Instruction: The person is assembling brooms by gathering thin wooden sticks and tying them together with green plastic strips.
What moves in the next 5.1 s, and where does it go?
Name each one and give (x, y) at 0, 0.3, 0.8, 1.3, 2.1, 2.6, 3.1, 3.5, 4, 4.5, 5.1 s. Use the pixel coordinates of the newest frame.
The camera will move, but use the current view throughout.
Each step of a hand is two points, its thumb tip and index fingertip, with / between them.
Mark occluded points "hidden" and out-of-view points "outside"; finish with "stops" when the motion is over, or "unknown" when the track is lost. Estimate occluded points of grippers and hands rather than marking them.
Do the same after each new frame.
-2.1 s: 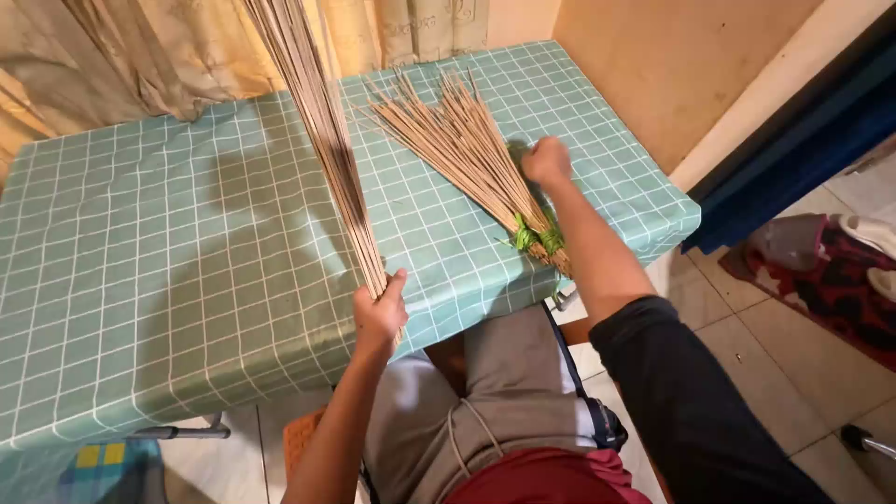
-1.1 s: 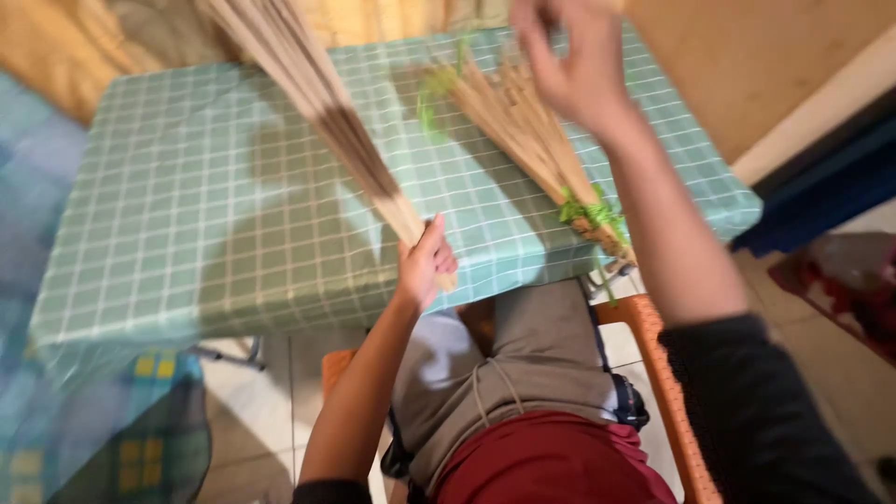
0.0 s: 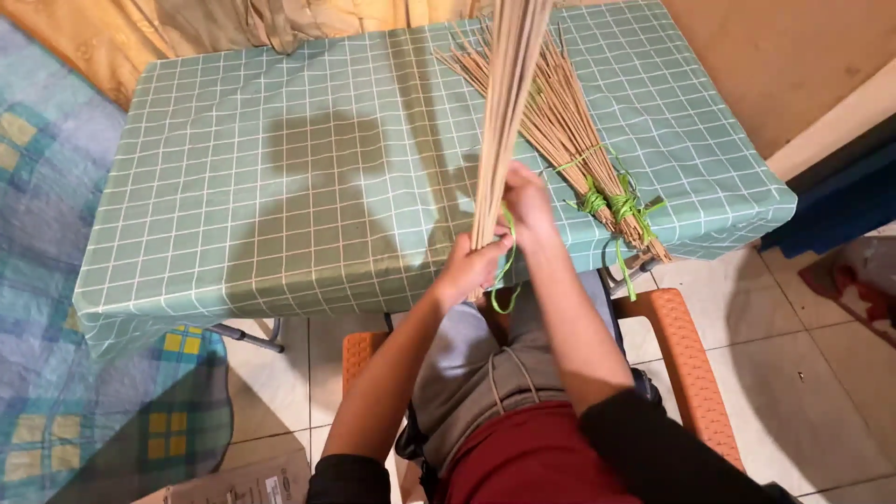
bundle of long thin wooden sticks: (504, 105) (442, 117) (322, 161) (315, 234) (293, 213) (276, 233) (293, 209) (285, 218) (325, 244) (325, 225) (270, 233)
green plastic strip: (507, 252) (534, 232) (494, 227) (491, 263) (489, 238) (486, 226) (503, 240) (474, 208) (467, 220) (488, 211) (456, 194)
left hand: (512, 235)/(506, 247) (485, 218)/(478, 244) (458, 202)/(456, 232) (419, 194)/(442, 211) (452, 205)/(449, 204) (449, 210)/(445, 203) (458, 213)/(454, 209) (458, 215)/(457, 212) (443, 201)/(443, 205) (467, 195)/(465, 201) (441, 178)/(443, 183)
right hand: (504, 166)/(494, 164) (549, 164)/(544, 166) (493, 198)/(486, 200) (463, 228)/(464, 237) (476, 244)/(483, 253) (479, 240)/(481, 214) (524, 238)/(526, 249) (481, 189)/(477, 188) (490, 263)/(478, 261) (497, 242)/(481, 234) (481, 252)/(471, 255)

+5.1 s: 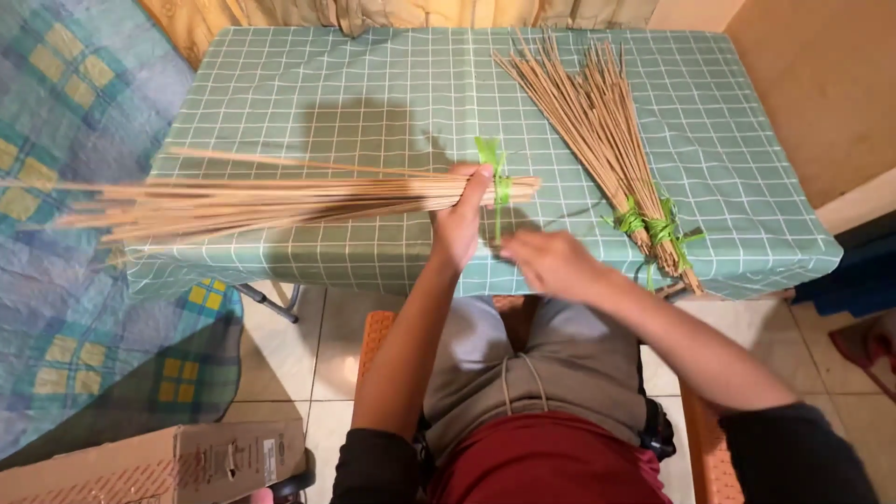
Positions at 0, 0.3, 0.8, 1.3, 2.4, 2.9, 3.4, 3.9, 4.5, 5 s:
bundle of long thin wooden sticks: (319, 197) (371, 176) (351, 195) (360, 198) (400, 157) (359, 176) (393, 192) (356, 166) (406, 174) (335, 195)
green plastic strip: (500, 189) (526, 235) (514, 224) (510, 233) (537, 271) (518, 248) (507, 246) (527, 254) (533, 270) (506, 228)
left hand: (489, 171)/(489, 176) (520, 222)/(520, 226) (505, 214)/(506, 213) (503, 219)/(502, 222) (535, 257)/(533, 259) (511, 233)/(508, 236) (505, 225)/(505, 226) (522, 239)/(520, 236) (531, 255)/(529, 252) (502, 212)/(490, 214)
right hand: (515, 249)/(504, 250) (562, 186)/(556, 192) (529, 261)/(525, 265) (524, 269)/(524, 267) (568, 236)/(566, 236) (544, 267)/(538, 265) (531, 289)/(521, 281) (539, 275)/(540, 274) (555, 254)/(543, 253) (525, 270)/(520, 268)

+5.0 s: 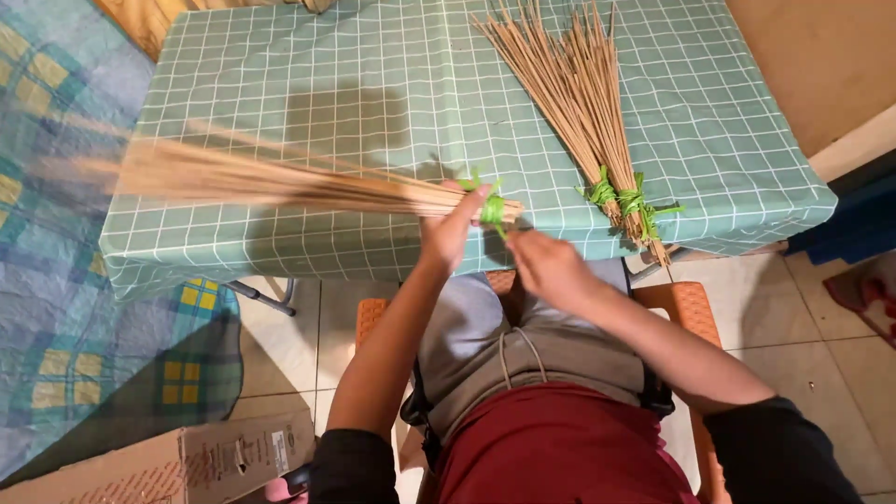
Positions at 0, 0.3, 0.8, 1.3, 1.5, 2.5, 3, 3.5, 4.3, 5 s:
bundle of long thin wooden sticks: (311, 189) (326, 174) (359, 151) (323, 184) (319, 202) (315, 218) (317, 233) (325, 200) (338, 178) (332, 194)
green plastic strip: (491, 209) (509, 223) (518, 219) (518, 226) (524, 223) (518, 223) (538, 227) (527, 239) (523, 242) (521, 228)
left hand: (486, 193)/(474, 195) (508, 207)/(498, 203) (513, 212)/(507, 205) (520, 221)/(521, 209) (542, 228)/(537, 215) (517, 216)/(514, 210) (535, 229)/(529, 227) (524, 232)/(515, 229) (521, 231)/(514, 227) (508, 218)/(501, 214)
right hand: (513, 250)/(509, 248) (523, 226)/(521, 229) (519, 224)/(530, 213) (525, 219)/(523, 214) (528, 218)/(536, 206) (525, 229)/(524, 220) (535, 226)/(531, 214) (535, 235)/(533, 225) (533, 236)/(534, 212) (538, 225)/(549, 207)

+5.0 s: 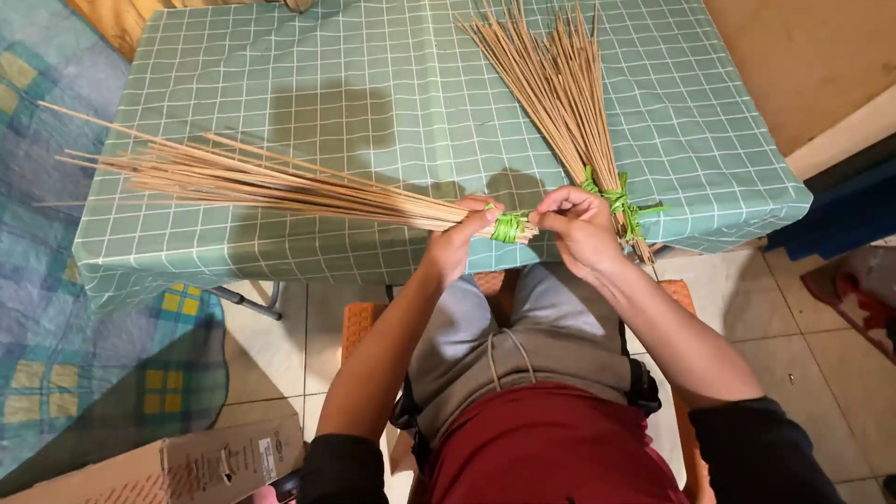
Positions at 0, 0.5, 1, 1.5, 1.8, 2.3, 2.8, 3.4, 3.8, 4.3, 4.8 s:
bundle of long thin wooden sticks: (315, 193) (313, 188) (315, 153) (339, 127) (382, 119) (514, 99) (516, 118) stops
green plastic strip: (507, 227) (498, 223) (491, 229) (489, 233) (511, 245) (539, 222) (570, 198) stops
bundle of thin wooden sticks: (585, 123) (585, 123) (585, 123) (585, 123) (585, 123) (585, 123) (595, 108) (626, 75) (446, 93) (342, 182) (336, 175)
green plastic strip: (616, 202) (616, 202) (616, 202) (616, 202) (616, 202) (616, 202) hidden hidden hidden (510, 209) (494, 217)
left hand: (495, 216)/(487, 212) (492, 213)/(484, 212) (486, 209)/(477, 205) (482, 212)/(478, 212) (504, 218)/(504, 213) (473, 190)/(474, 176) (468, 193)/(470, 185) (468, 191)/(472, 192) (469, 187)/(477, 188) (453, 185)/(456, 185) (442, 189)/(447, 192)
right hand: (525, 223)/(536, 205) (511, 218)/(513, 211) (512, 223)/(512, 228) (514, 226)/(516, 230) (484, 253)/(492, 193) (548, 199)/(548, 159) (569, 179)/(581, 168) (624, 157)/(626, 164) (523, 216)/(530, 207) (511, 223)/(520, 200) (510, 232)/(506, 221)

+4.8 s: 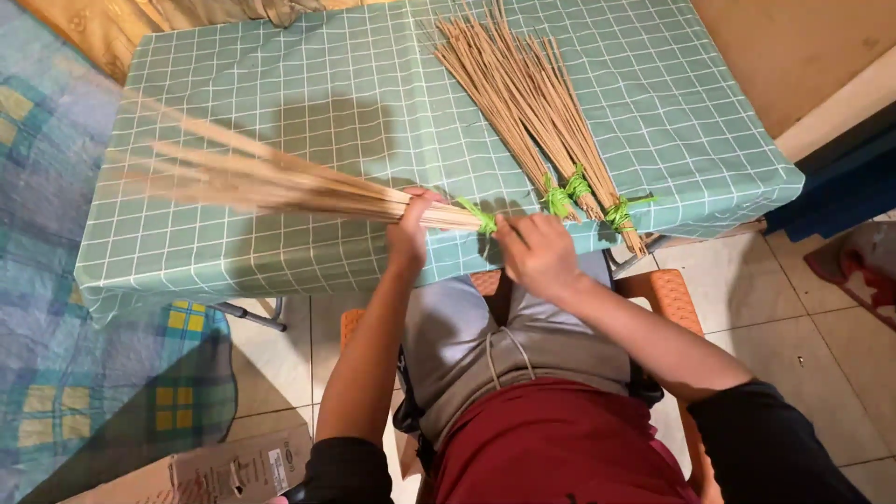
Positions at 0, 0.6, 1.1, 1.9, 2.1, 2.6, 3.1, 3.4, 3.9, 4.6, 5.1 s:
bundle of long thin wooden sticks: (504, 122) (504, 122) (504, 122) (504, 122) (504, 122) (504, 122) (504, 122) (504, 122) (504, 122) (504, 122) (520, 102)
bundle of thin wooden sticks: (322, 189) (319, 208) (330, 188) (329, 209) (330, 202) (329, 199) (296, 184) (331, 137) (417, 120) (444, 111) (444, 110)
green plastic strip: (483, 220) (484, 201) (497, 243) (588, 172) (698, 53) (633, 108) (608, 120) stops
left hand: (431, 195)/(437, 198) (410, 187)/(414, 191) (462, 205)/(467, 207) (396, 192)/(400, 191) (403, 194)/(403, 193) (403, 196)/(401, 195) (437, 201)/(435, 204) (436, 183)/(435, 185) (417, 180)/(421, 175) (418, 184)/(429, 181) (423, 184)/(429, 183)
right hand: (501, 234)/(496, 223) (560, 195)/(548, 197) (506, 259)/(492, 224) (611, 149)/(621, 128) (744, 45)/(758, 35) (601, 155)/(609, 138) (463, 259)/(453, 203) (464, 242)/(452, 194) (509, 212)/(481, 156) (486, 192)/(487, 159) (544, 184)/(568, 166)

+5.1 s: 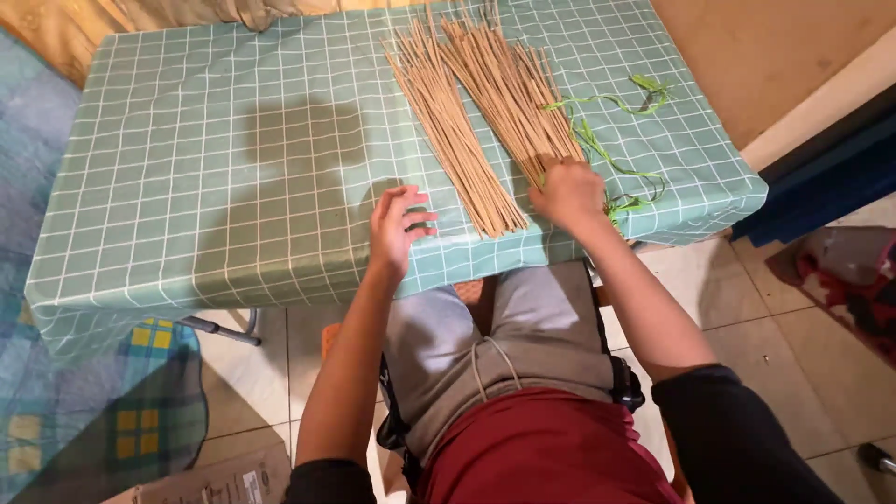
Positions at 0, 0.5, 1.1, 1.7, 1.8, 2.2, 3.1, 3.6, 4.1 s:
bundle of long thin wooden sticks: (504, 112) (496, 91) (314, 221) (336, 345) (339, 344) (313, 254) (323, 215) (321, 210) (329, 206)
green plastic strip: (545, 195) (546, 180) (528, 226) (507, 281) (504, 271) (500, 196) (481, 156) (528, 124) (637, 74)
left hand: (408, 193)/(414, 192) (413, 199)/(414, 196) (427, 234)/(445, 234) (430, 320)/(444, 306) (432, 318)/(442, 301) (427, 222)/(436, 218) (391, 178)/(410, 184) (375, 177)/(390, 181) (382, 178)/(394, 184)
right hand: (528, 192)/(550, 175) (524, 189)/(544, 175) (484, 264)/(484, 247) (500, 300)/(518, 283) (507, 291)/(514, 280) (503, 211)/(508, 203) (481, 174)/(501, 149) (537, 137)/(534, 147) (674, 54)/(670, 48)

